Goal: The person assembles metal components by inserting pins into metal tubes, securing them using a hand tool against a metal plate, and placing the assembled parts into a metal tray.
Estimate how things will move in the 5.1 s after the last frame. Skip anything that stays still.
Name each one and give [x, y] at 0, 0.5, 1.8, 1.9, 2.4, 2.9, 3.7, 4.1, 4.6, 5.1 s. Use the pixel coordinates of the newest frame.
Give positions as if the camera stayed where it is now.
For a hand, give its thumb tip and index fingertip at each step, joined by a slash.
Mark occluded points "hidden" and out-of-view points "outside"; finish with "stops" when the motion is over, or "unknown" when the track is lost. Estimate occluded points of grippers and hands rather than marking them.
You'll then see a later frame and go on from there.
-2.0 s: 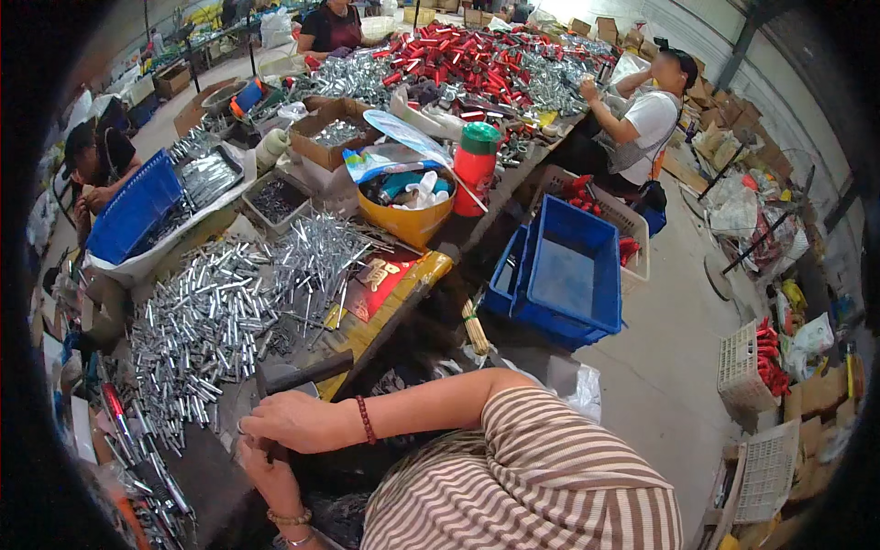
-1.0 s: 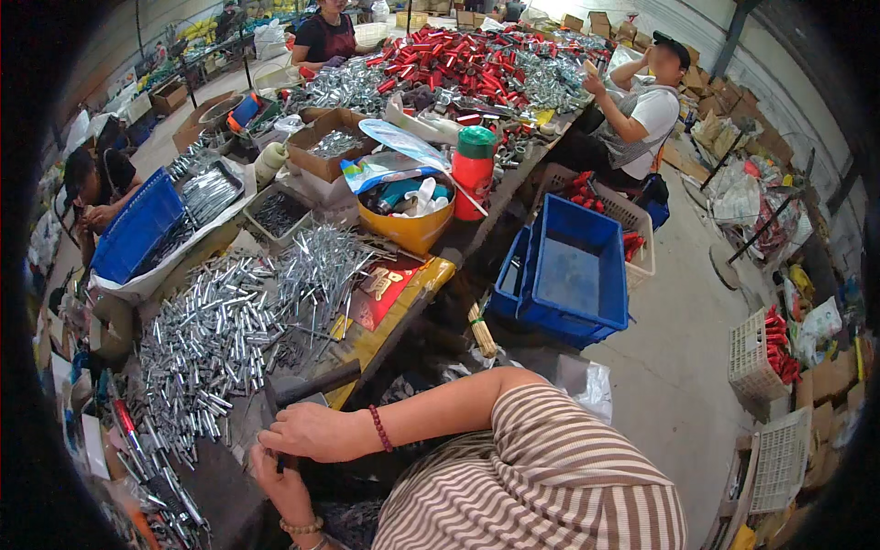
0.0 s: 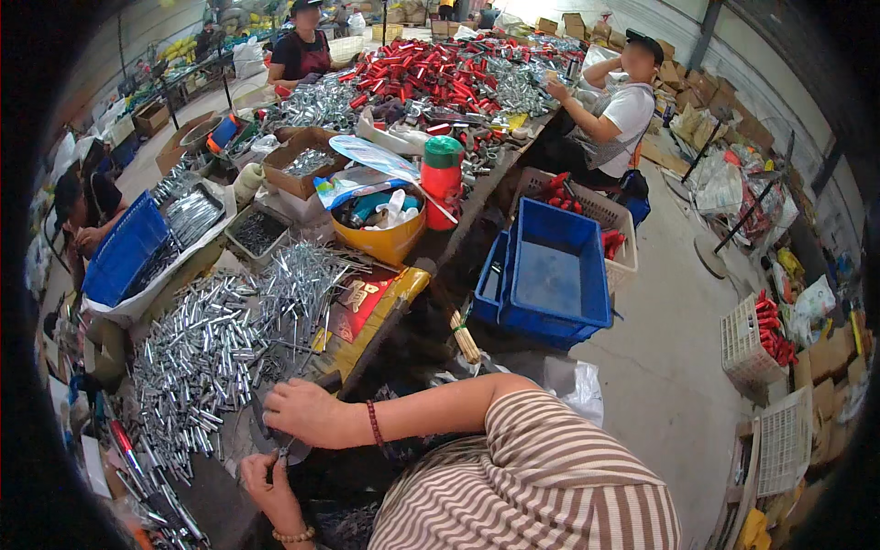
dark hammer: [303, 382] hidden [280, 431] [286, 439] [292, 437] [285, 404] stops
silver tube with pin: [285, 450] [287, 449] [293, 443] [292, 447] [291, 450] [294, 453] [304, 446] [301, 458] outside outside
left hand: [281, 467]/[275, 463] [284, 465]/[278, 464] [292, 456]/[282, 454] [290, 455]/[281, 452] [292, 458]/[283, 455] [292, 462]/[285, 459] [303, 458]/[279, 443] [308, 464]/[280, 456] outside outside
right hand: [289, 431]/[275, 422] [299, 417]/[285, 407] [318, 428]/[307, 423] [319, 429]/[311, 427] [324, 434]/[313, 431] [312, 422]/[303, 415] [343, 463]/[339, 455] [344, 479]/[342, 469] [315, 408]/[309, 400] [320, 407]/[314, 400]

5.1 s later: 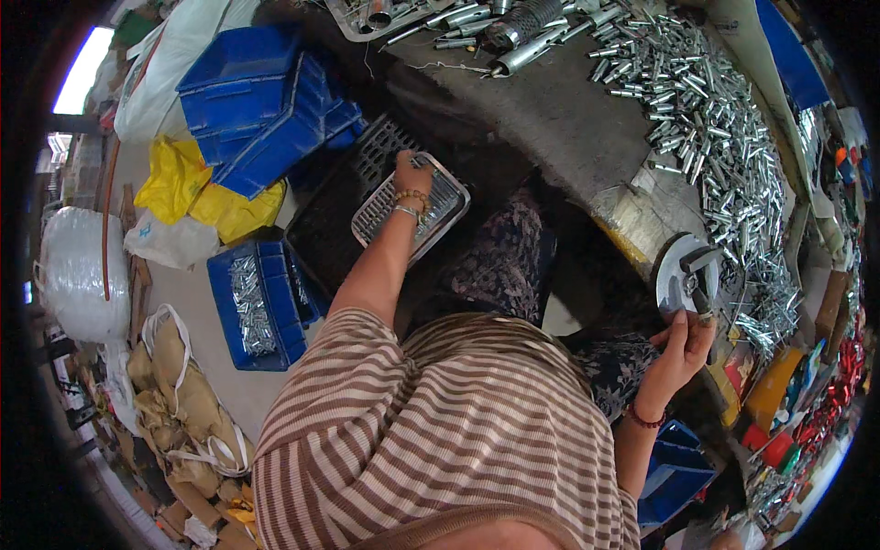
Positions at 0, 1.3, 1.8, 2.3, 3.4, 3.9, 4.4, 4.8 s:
silver metal tube: hidden [653, 160] [678, 186] [635, 256] [659, 277] [657, 276] stops
thin metal pin: hidden hidden [730, 318] [734, 327] [676, 303] [671, 297] [663, 293] [666, 304]
left hand: [429, 167]/[413, 156] [655, 171]/[653, 155] [687, 187]/[684, 172] [629, 256]/[636, 251] [651, 276]/[655, 267] [649, 274]/[657, 266] [643, 274]/[652, 268] [641, 274]/[651, 269]
right hand: [682, 316]/[687, 307] [662, 321]/[664, 324] [731, 337]/[743, 337] [739, 341]/[747, 330] [676, 318]/[686, 316] [670, 312]/[682, 312] [665, 305]/[670, 301] [721, 303]/[728, 308]

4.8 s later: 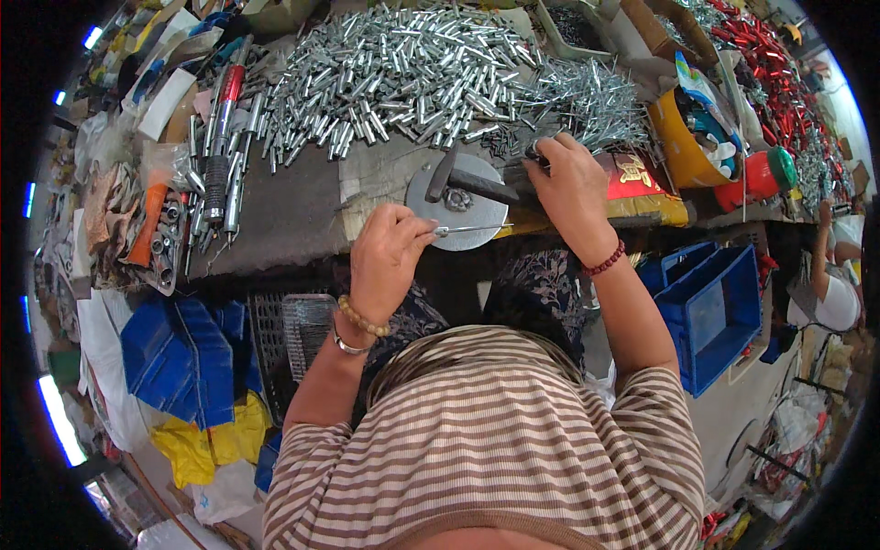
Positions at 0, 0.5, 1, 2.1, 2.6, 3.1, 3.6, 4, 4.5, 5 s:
dark hammer: [487, 188] [487, 188] [487, 188] [487, 188] [487, 188] [489, 183] [489, 224] [486, 195] stops
silver metal tube: [437, 230] [441, 229] [441, 227] [434, 225] [439, 223] [439, 226] [436, 227] [439, 226] [442, 229] [354, 257]
thin metal pin: [474, 228] [481, 226] [455, 225] hidden hidden [478, 224] [467, 226] [470, 225] [460, 267] [384, 298]
left hand: [428, 236]/[427, 225] [431, 234]/[431, 223] [432, 235]/[432, 223] [419, 233]/[422, 228] [426, 231]/[426, 223] [429, 232]/[430, 221] [427, 233]/[428, 222] [427, 234]/[430, 218] [431, 248]/[413, 211] [366, 278]/[342, 255]
right hand: [531, 164]/[543, 159] [503, 180]/[513, 166] [461, 229]/[463, 218] [455, 232]/[452, 225] [460, 225]/[456, 220] [515, 203]/[511, 182] [517, 252]/[501, 234] [503, 229]/[499, 214] [466, 297]/[470, 289] [476, 258]/[471, 241]

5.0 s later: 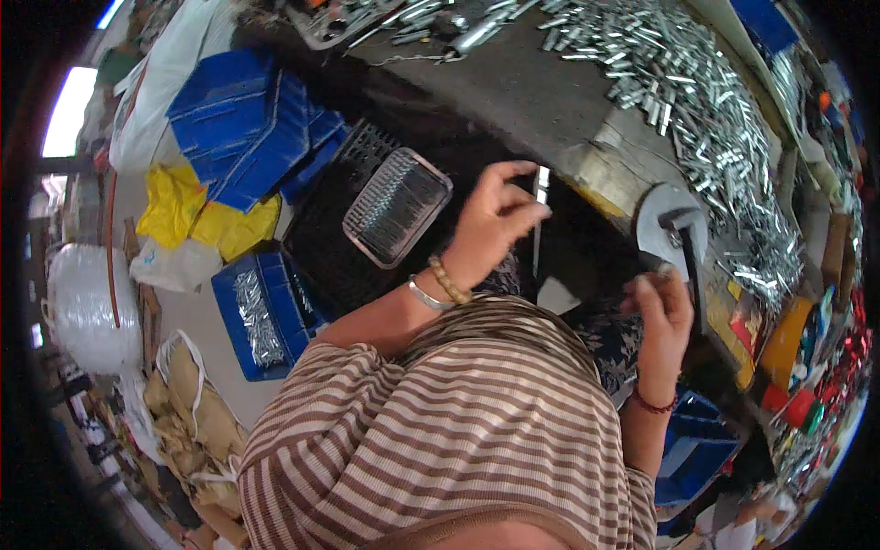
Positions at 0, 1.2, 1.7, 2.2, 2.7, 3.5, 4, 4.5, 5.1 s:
silver metal tube: [543, 184] [405, 170] hidden hidden hidden hidden hidden hidden hidden
silver metal tube: hidden hidden hidden [612, 82] [629, 194] [637, 233] [635, 239] [632, 231] [646, 247]
thin metal pin: hidden hidden hidden hidden hidden [654, 254] [653, 258] [655, 256] [666, 271]
left hand: [541, 212]/[529, 171] [405, 169]/[389, 161] [412, 76]/[417, 81] [613, 93]/[615, 73] [633, 203]/[636, 188] [627, 234]/[634, 221] [622, 235]/[629, 226] [619, 229]/[626, 222] [635, 250]/[636, 241]
right hand: [640, 283]/[643, 266] [665, 270]/[658, 261] [645, 268]/[639, 264] [656, 296]/[658, 291] [705, 280]/[712, 269] [664, 276]/[672, 270] [661, 276]/[669, 273] [692, 253]/[703, 248] [710, 246]/[724, 244]

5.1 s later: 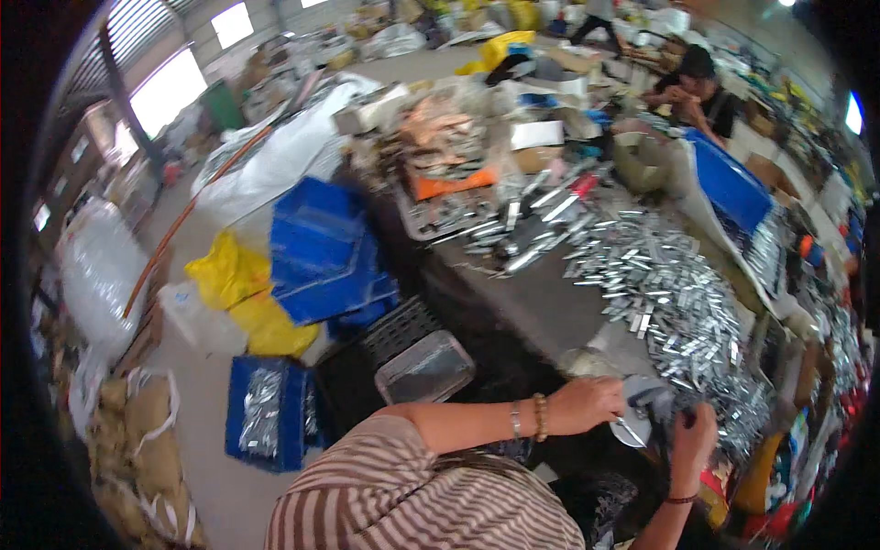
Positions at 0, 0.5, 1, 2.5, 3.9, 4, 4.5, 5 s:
dark hammer: [667, 408] [667, 408] [667, 408] [644, 431] [664, 414] stops
silver metal tube: [620, 419] [614, 405] [614, 408] [611, 413] [601, 408] [601, 405] [435, 360] [424, 343]
thin metal pin: [635, 436] hidden hidden [625, 431] [586, 439] [584, 436] hidden hidden
left hand: [612, 422]/[613, 415] [598, 408]/[603, 404] [596, 407]/[601, 403] [601, 410]/[608, 404] [593, 425]/[598, 388] [592, 424]/[596, 388] [445, 367]/[436, 350] [428, 350]/[416, 340]
right hand: [679, 415]/[691, 410] [619, 422]/[631, 411] [620, 418]/[634, 409] [636, 457]/[641, 445] [574, 453]/[580, 452] [572, 452]/[578, 448] [639, 430]/[642, 422] [639, 432]/[643, 422]

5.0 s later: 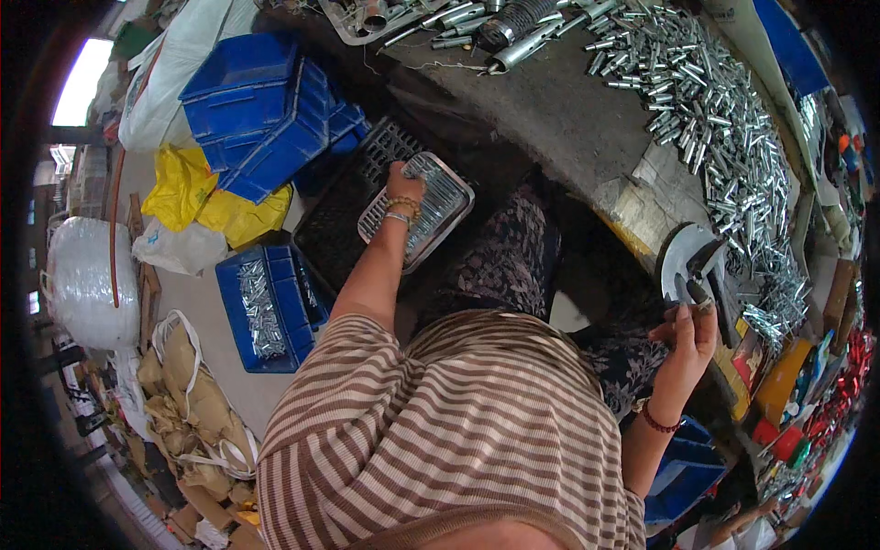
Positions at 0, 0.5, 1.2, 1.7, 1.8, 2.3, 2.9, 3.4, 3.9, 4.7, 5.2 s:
silver metal tube: hidden hidden [642, 119] [654, 132] [666, 170] [661, 273] stops
thin metal pin: hidden hidden hidden [747, 309] [741, 306] [702, 288] [665, 289] [668, 291] [670, 294] [668, 288] [671, 298]
left hand: [422, 176]/[405, 167] [476, 89]/[482, 91] [638, 129]/[651, 113] [655, 140]/[655, 126] [665, 191]/[665, 176] [655, 276]/[659, 265] [648, 272]/[652, 260] stops
right hand: [686, 307]/[690, 291] [665, 310]/[666, 299] [665, 340]/[665, 337] [749, 326]/[752, 323] [743, 319]/[744, 317] [706, 316]/[717, 310] [668, 306]/[675, 302] [674, 314]/[677, 315] [674, 313]/[686, 311] [671, 300]/[683, 296] [734, 290]/[743, 290]

